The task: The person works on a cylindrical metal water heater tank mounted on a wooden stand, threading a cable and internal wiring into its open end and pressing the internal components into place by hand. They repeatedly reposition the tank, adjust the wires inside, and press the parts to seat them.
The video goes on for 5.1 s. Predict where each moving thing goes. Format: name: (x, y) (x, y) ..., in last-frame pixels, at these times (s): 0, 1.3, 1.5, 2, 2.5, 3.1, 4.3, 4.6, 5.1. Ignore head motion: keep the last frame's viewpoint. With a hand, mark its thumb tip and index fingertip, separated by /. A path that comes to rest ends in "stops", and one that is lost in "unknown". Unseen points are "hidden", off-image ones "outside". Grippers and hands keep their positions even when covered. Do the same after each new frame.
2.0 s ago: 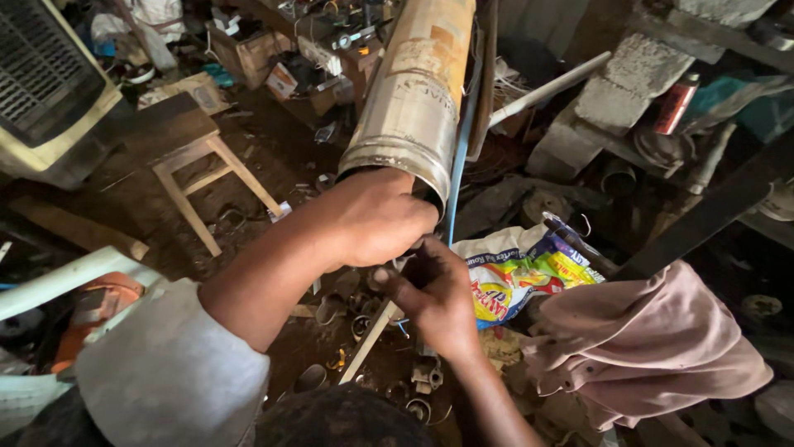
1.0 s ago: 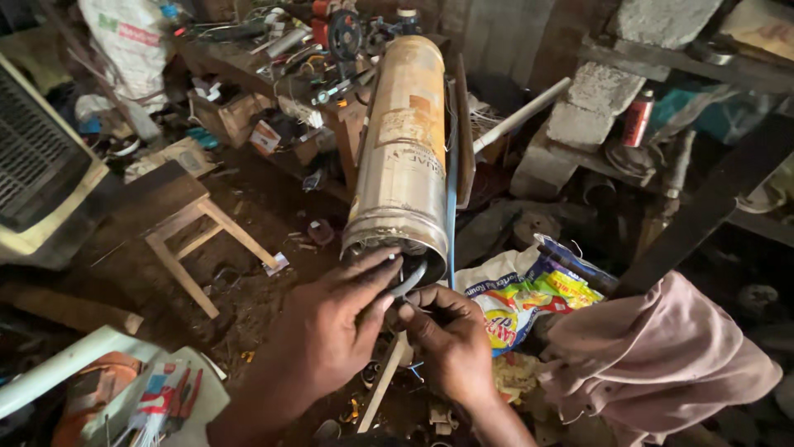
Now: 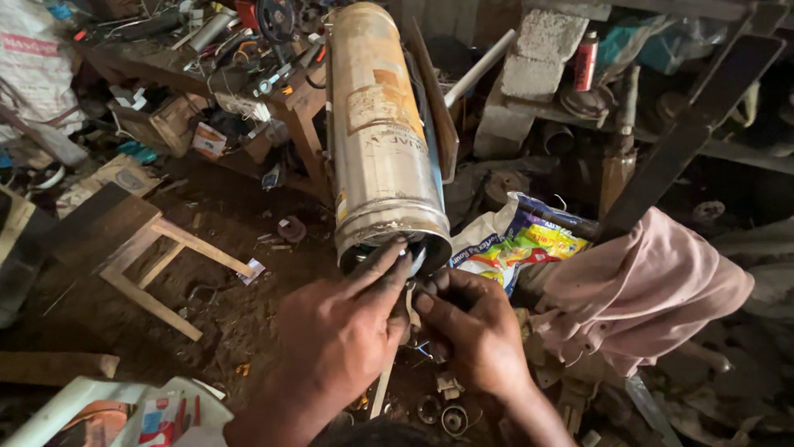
blue flat cable: (417, 262) (416, 271) (416, 271) (419, 268) (415, 276) (416, 266) (372, 356) (373, 350) (380, 360)
left hand: (392, 310)/(405, 259) (382, 314)/(398, 267) (379, 316)/(397, 267) (386, 315)/(395, 271) (381, 314)/(387, 275) (374, 309)/(383, 268) (362, 293)/(373, 258) (360, 297)/(371, 260) (367, 300)/(374, 266)
right hand: (425, 297)/(429, 310) (409, 305)/(419, 293) (397, 315)/(416, 302) (412, 309)/(413, 303) (433, 323)/(434, 300) (380, 351)/(398, 318) (423, 321)/(423, 308) (409, 322)/(402, 304) (422, 297)/(413, 289)

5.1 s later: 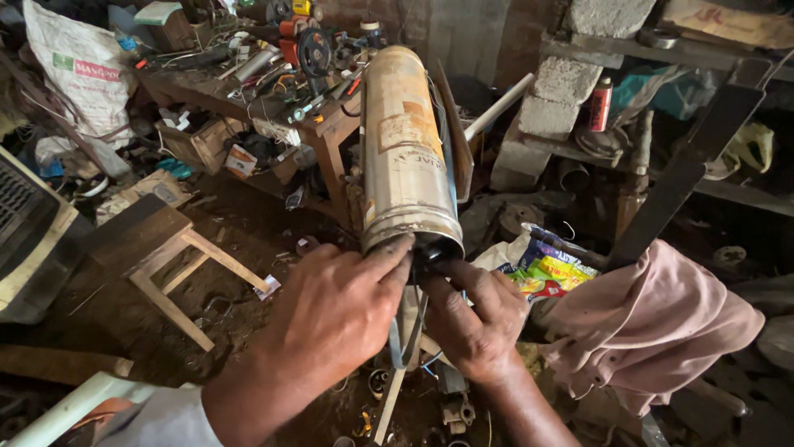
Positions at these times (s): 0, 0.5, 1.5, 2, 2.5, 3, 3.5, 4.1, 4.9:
blue flat cable: (396, 341) (412, 313) (414, 310) (415, 309) (456, 199) (455, 195) hidden hidden hidden
left hand: (390, 282)/(397, 255) (402, 287)/(407, 279) (393, 272)/(411, 245) (399, 260)/(420, 240) (392, 267)/(414, 238) (391, 275)/(413, 258) (395, 263)/(406, 234) (399, 268)/(403, 243) (397, 275)/(408, 250)
right hand: (436, 289)/(430, 277) (441, 263)/(444, 264) (444, 274)/(443, 269) (440, 272)/(441, 267) (438, 271)/(443, 269) (440, 279)/(434, 268) (435, 275)/(435, 269) (428, 275)/(442, 264) (427, 284)/(443, 272)

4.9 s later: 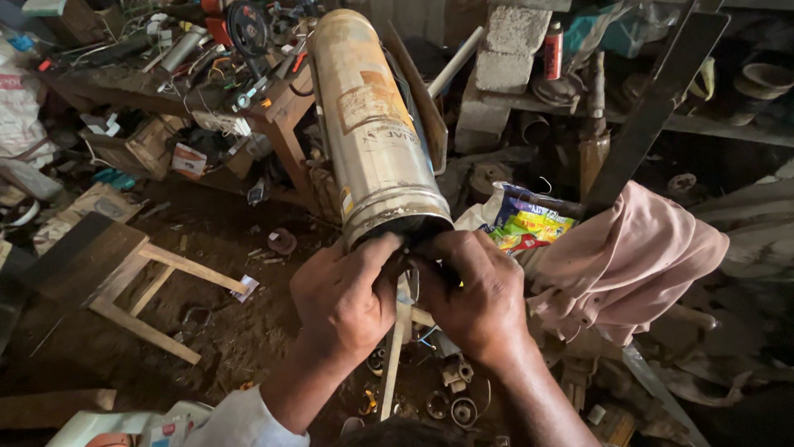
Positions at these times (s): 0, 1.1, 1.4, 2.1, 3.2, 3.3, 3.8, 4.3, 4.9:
blue flat cable: hidden (435, 172) (443, 192) (442, 180) (420, 242) (422, 243) (434, 188) (443, 200) (445, 213)
left hand: (385, 259)/(394, 233) (408, 294)/(386, 221) (414, 273)/(398, 231) (387, 284)/(392, 261) (381, 293)/(394, 255) (387, 282)/(398, 250) (386, 266)/(408, 239) (384, 257)/(388, 236) (377, 218)/(367, 238)
right hand: (418, 263)/(433, 248) (428, 267)/(438, 262) (424, 272)/(440, 262) (425, 268)/(424, 257) (429, 264)/(431, 257) (431, 264)/(430, 263) (428, 272)/(432, 263) (411, 276)/(424, 266) (410, 292)/(420, 291)

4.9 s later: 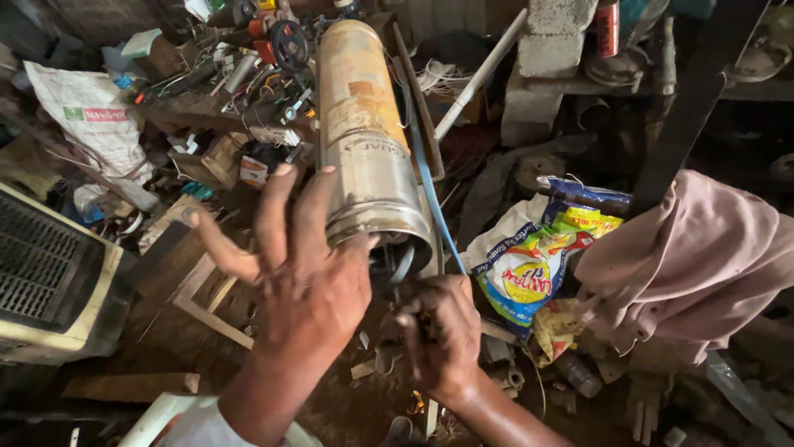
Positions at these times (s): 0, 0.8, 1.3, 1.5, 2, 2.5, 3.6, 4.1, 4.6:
left hand: (367, 232)/(360, 251) (397, 264)/(389, 248) (390, 264)/(389, 243) (382, 261)/(388, 242) (385, 268)/(378, 248) (362, 279)/(372, 245) (382, 260)/(378, 243) (388, 265)/(383, 254) (372, 280)/(370, 263)
right hand: (407, 306)/(413, 306) (418, 276)/(428, 270) (414, 286)/(428, 281) (411, 288)/(426, 285) (405, 303)/(421, 296) (401, 299)/(414, 296) (411, 299)/(423, 294) (402, 298)/(416, 293) (399, 298)/(411, 293)

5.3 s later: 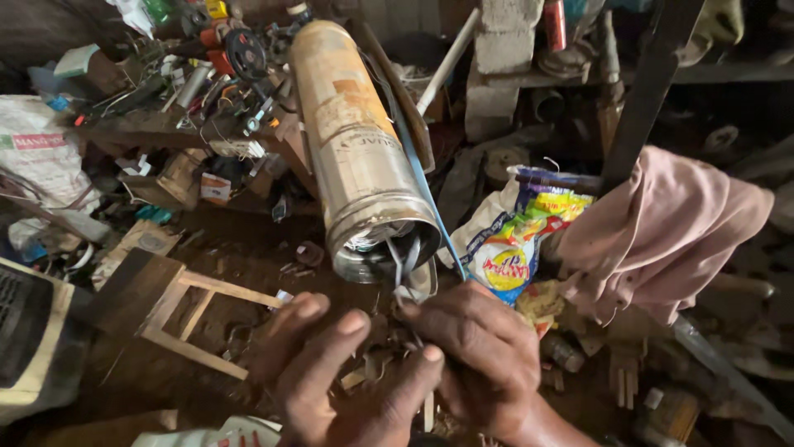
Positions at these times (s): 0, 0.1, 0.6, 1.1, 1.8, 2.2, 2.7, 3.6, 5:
white zip tie: (411, 330) (407, 318) (485, 352) (482, 359) (436, 363) (438, 374) (472, 336) (430, 361) (494, 279)
left hand: (423, 346)/(427, 355) (430, 367)/(429, 372) (414, 390)/(415, 354) (421, 382)/(421, 374) (380, 348)/(377, 339) (402, 344)/(400, 338) (382, 353)/(383, 323) (398, 388)/(369, 358) (390, 287)/(400, 302)
right hand: (409, 342)/(415, 304) (413, 351)/(418, 317) (500, 361)/(489, 343) (500, 368)/(497, 351) (476, 372)/(483, 363) (466, 395)/(461, 376) (555, 358)/(556, 337) (501, 364)/(503, 352) (522, 279)/(529, 273)

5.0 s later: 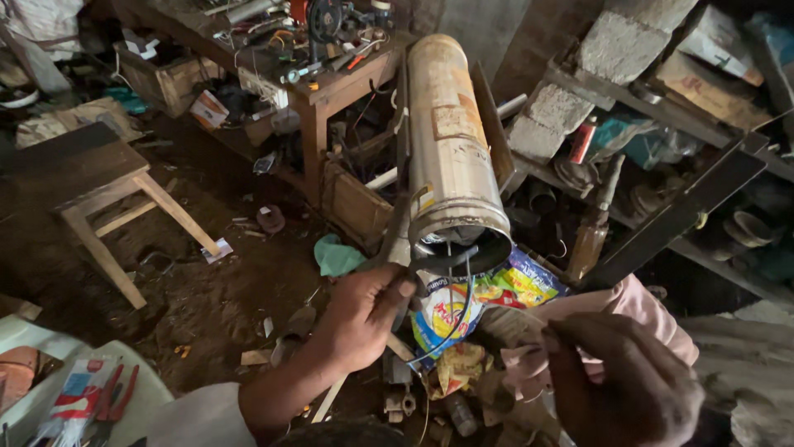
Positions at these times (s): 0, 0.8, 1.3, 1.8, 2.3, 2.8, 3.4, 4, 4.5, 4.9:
white zip tie: (527, 315) (525, 305) (510, 294) (498, 287) (452, 294) (444, 280) (448, 274) (450, 276) (455, 276) (455, 263)
left hand: (413, 283)/(410, 300) (414, 283)/(413, 294) (407, 271)/(398, 287) (408, 271)/(401, 286) (408, 283)/(410, 279) (408, 293)/(412, 288) (420, 313)/(409, 270) (450, 311)/(436, 257) (458, 335)/(410, 297) (458, 337)/(415, 289)
right hand: (550, 325)/(563, 323) (548, 307)/(556, 310) (526, 298)/(537, 297) (514, 292)/(524, 290) (465, 328)/(462, 316) (456, 328)/(449, 304) (464, 327)/(454, 299) (470, 321)/(463, 293) (462, 313)/(466, 289) (477, 303)/(473, 288)

